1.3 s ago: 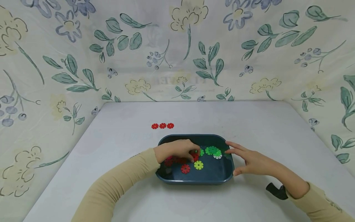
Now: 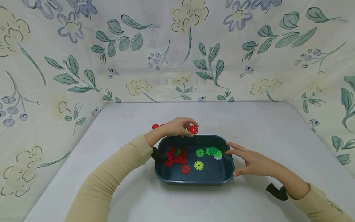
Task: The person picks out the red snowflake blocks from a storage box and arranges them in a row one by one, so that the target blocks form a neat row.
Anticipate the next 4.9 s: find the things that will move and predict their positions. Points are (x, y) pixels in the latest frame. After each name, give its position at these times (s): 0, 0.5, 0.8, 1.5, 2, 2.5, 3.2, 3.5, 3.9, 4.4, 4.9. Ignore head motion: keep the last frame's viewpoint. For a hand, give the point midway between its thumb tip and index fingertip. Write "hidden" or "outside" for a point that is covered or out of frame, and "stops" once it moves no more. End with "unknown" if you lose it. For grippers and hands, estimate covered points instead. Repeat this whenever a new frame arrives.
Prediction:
red snowflake block: (193, 130) (185, 113) (179, 111) (175, 120) (177, 124) stops
left hand: (192, 131) (184, 115) (178, 111) (173, 120) (175, 125) (175, 127) (175, 127) (175, 126) (172, 118) (165, 127) (159, 151)

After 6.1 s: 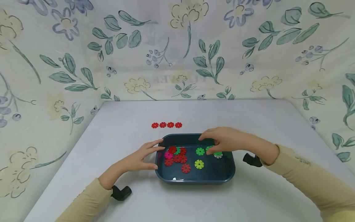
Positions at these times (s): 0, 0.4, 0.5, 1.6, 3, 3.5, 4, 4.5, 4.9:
red snowflake block: (186, 168) (186, 168) (186, 168) (185, 167) (184, 148) (184, 110) (185, 109) (185, 111) (186, 118)
right hand: (200, 149) (185, 154) (185, 153) (180, 171) (179, 153) (178, 112) (180, 110) (180, 111) (181, 119)

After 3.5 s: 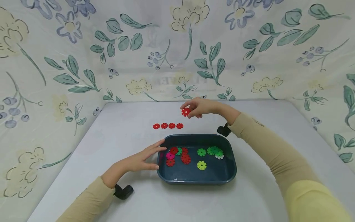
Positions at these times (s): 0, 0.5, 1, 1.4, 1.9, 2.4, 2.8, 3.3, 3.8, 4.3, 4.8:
red snowflake block: (186, 112) (186, 111) (187, 113) (187, 119) (188, 123) stops
right hand: (180, 114) (181, 112) (182, 113) (183, 120) (183, 125) (182, 127) (182, 127) (182, 115) (179, 128) (180, 151) (180, 160)

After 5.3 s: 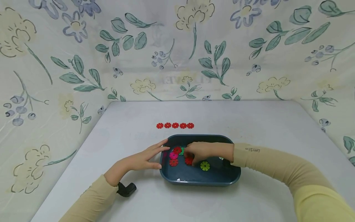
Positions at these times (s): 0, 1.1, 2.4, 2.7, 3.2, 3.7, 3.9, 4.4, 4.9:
red snowflake block: (190, 156) (189, 148) (198, 116) (198, 120) (198, 124) stops
right hand: (185, 163) (185, 152) (194, 119) (194, 123) (194, 126) (194, 127) (194, 127) (194, 125) (191, 119)

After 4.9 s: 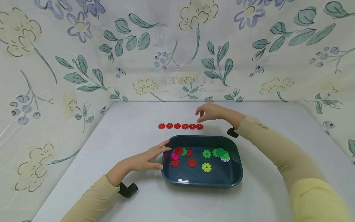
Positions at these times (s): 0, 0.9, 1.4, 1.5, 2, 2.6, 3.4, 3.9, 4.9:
red snowflake block: (189, 152) (189, 152) (190, 156) (190, 156) (191, 157) (191, 158) (189, 158) (187, 156) (196, 123)
right hand: (193, 120) (184, 158) (186, 163) (186, 163) (188, 164) (186, 163) (184, 164) (183, 158) (193, 122)

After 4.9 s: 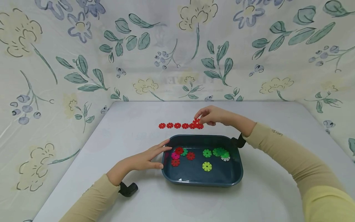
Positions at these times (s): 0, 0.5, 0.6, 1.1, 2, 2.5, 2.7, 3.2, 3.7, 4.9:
red snowflake block: (196, 122) (204, 115) (205, 116) (207, 120) (208, 126) stops
right hand: (193, 121) (201, 114) (201, 114) (204, 119) (205, 126) (204, 127) (204, 126) (207, 116) (196, 127) (185, 160)

